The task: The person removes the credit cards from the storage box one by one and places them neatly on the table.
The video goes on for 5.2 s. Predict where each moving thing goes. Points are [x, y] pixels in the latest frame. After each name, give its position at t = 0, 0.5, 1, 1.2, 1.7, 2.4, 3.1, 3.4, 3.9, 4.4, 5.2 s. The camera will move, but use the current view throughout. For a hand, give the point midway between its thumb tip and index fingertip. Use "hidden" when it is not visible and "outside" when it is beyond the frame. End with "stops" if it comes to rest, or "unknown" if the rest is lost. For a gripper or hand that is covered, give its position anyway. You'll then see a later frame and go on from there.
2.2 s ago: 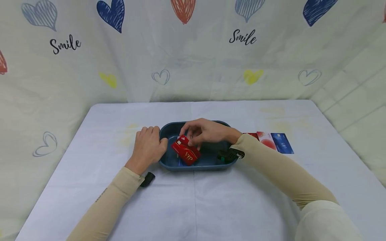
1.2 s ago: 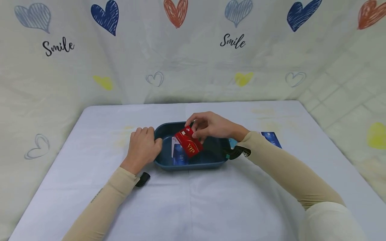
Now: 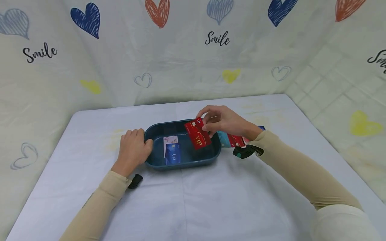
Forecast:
red VIP card: [198, 134] [206, 133] [213, 131] [215, 131] [222, 132] [229, 136] [232, 140] [230, 143] [229, 149] [229, 153] [229, 156]
right hand: [206, 123] [214, 122] [222, 121] [225, 121] [233, 122] [240, 125] [241, 131] [240, 133] [239, 140] [237, 144] [237, 148]

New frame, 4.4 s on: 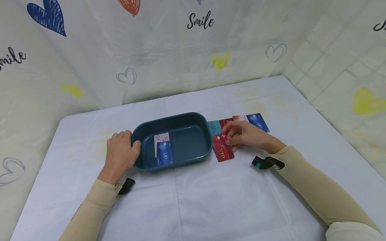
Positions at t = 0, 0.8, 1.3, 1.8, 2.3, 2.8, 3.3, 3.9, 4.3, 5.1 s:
red VIP card: [223, 147] [223, 150] [223, 152] [220, 155] stops
right hand: [230, 137] [230, 141] [231, 142] [230, 137] [225, 127] [209, 120] [195, 117] [181, 118] [172, 119] [159, 122]

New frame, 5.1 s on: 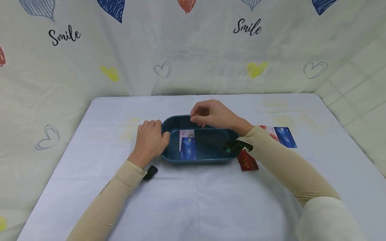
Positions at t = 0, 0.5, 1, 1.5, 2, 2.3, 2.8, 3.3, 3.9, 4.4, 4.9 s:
right hand: [196, 119] [193, 121] [192, 125] [193, 133] [192, 138] [192, 141] [192, 143] [193, 146] [193, 146] [190, 144] [190, 143]

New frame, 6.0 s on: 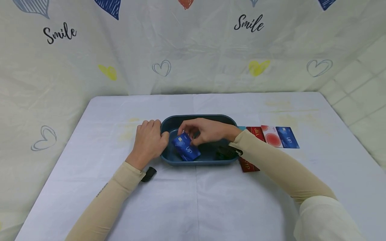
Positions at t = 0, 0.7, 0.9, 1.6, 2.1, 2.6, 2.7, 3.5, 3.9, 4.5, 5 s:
blue VIP card: [186, 147] [186, 142] [185, 141] [190, 139] [193, 140] [199, 140] [201, 140] [214, 144] [224, 147] [238, 150] [247, 151]
right hand: [190, 140] [190, 135] [190, 133] [194, 131] [198, 132] [205, 132] [207, 132] [220, 135] [230, 138] [244, 141] [255, 142]

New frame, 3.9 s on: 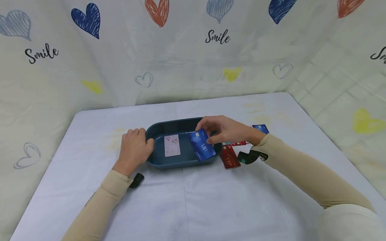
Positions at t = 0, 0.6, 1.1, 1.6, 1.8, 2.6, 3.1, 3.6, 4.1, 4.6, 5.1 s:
blue VIP card: [202, 145] [214, 147] [222, 147] [228, 149] [231, 149] [239, 149] [243, 149] [243, 150] stops
right hand: [207, 136] [219, 138] [229, 139] [235, 141] [238, 141] [247, 141] [251, 141] [250, 142] [251, 143] [254, 138] [255, 134]

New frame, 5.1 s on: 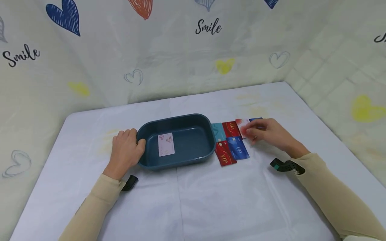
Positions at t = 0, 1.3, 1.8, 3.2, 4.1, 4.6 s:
right hand: [251, 130] [237, 115] [228, 113] [199, 111] [180, 114] [174, 115]

